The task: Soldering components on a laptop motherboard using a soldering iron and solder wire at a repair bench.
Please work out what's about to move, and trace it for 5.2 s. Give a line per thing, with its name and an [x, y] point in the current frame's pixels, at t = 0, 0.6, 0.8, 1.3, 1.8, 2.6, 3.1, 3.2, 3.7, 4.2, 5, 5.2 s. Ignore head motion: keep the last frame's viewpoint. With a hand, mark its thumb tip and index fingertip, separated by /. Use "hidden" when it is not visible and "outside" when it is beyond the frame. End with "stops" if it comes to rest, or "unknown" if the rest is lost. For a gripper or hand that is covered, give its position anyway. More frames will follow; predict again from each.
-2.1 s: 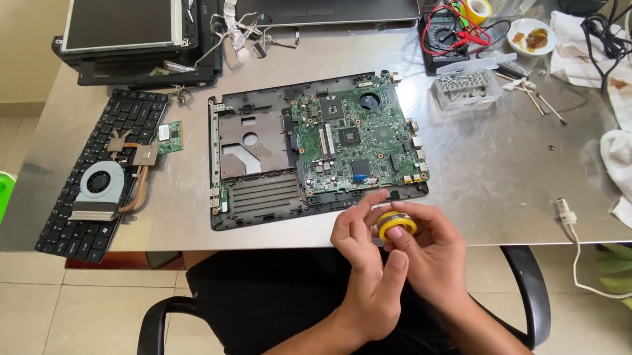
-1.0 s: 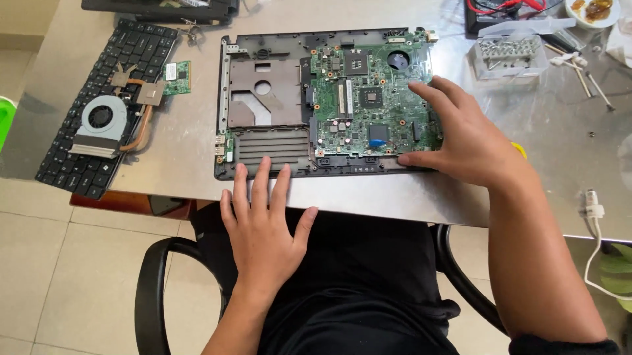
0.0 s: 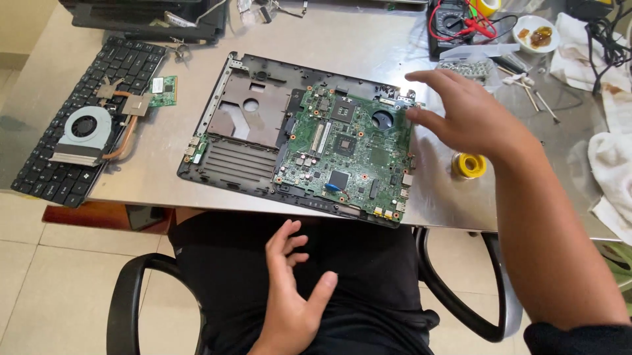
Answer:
yellow solder wire spool: [469, 165] [469, 165] [469, 165] [469, 165] [469, 165] [469, 165] [469, 165] [460, 166] [452, 142] [330, 176] [312, 205] [323, 210]
laptop chassis with green motherboard: [301, 138] [305, 140] [308, 151] [326, 129] [349, 130] [348, 137] stops
left hand: [330, 274]/[293, 225] [366, 295]/[312, 226] [364, 294]/[301, 230] [326, 254]/[272, 183] [312, 233]/[283, 198] [309, 236]/[282, 205] [267, 231]/[228, 192] [246, 197]/[203, 172] [289, 188]/[267, 163] [343, 230]/[358, 201] [350, 257]/[353, 219] [363, 268]/[350, 221]
right hand: [409, 113]/[408, 78] [403, 109]/[403, 84] [397, 123]/[412, 101] [419, 182]/[435, 158] [419, 236]/[441, 202] [415, 238]/[442, 215] [459, 201]/[489, 162] [465, 195]/[484, 162] [450, 201]/[477, 165] [349, 264]/[364, 232] [332, 258]/[345, 251] [345, 245]/[361, 246]

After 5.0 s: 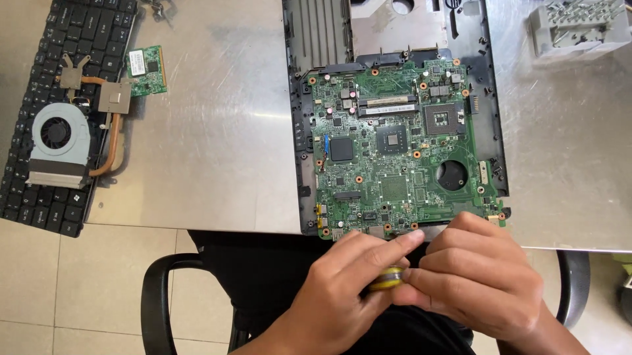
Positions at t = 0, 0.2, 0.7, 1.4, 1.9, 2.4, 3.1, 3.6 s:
yellow solder wire spool: [386, 278] [407, 293] [404, 261] [426, 269] [420, 249] [400, 276] [394, 295] hidden
left hand: [410, 286]/[414, 235] [428, 302]/[410, 239] [394, 251]/[388, 242] [386, 253]/[377, 250] [353, 242]/[349, 244] [358, 242]/[346, 247] [388, 249]/[375, 258] [406, 286]/[399, 283]
right hand: [390, 295]/[404, 279] [406, 275]/[425, 271] [415, 260]/[415, 234] [450, 274]/[438, 243] [424, 261]/[440, 236] [399, 280]/[390, 253] [373, 306]/[396, 258] [407, 284]/[405, 277]

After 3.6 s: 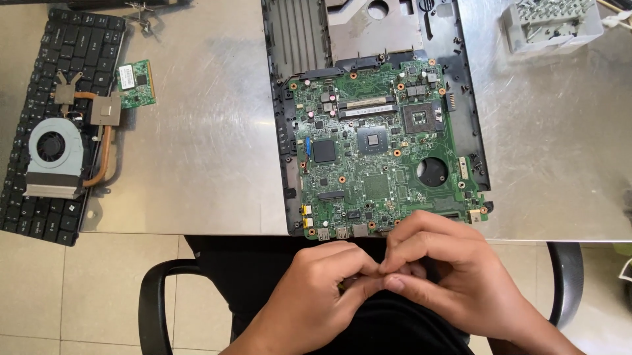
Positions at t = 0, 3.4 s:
left hand: [388, 280]/[382, 277] [353, 33]/[361, 35]

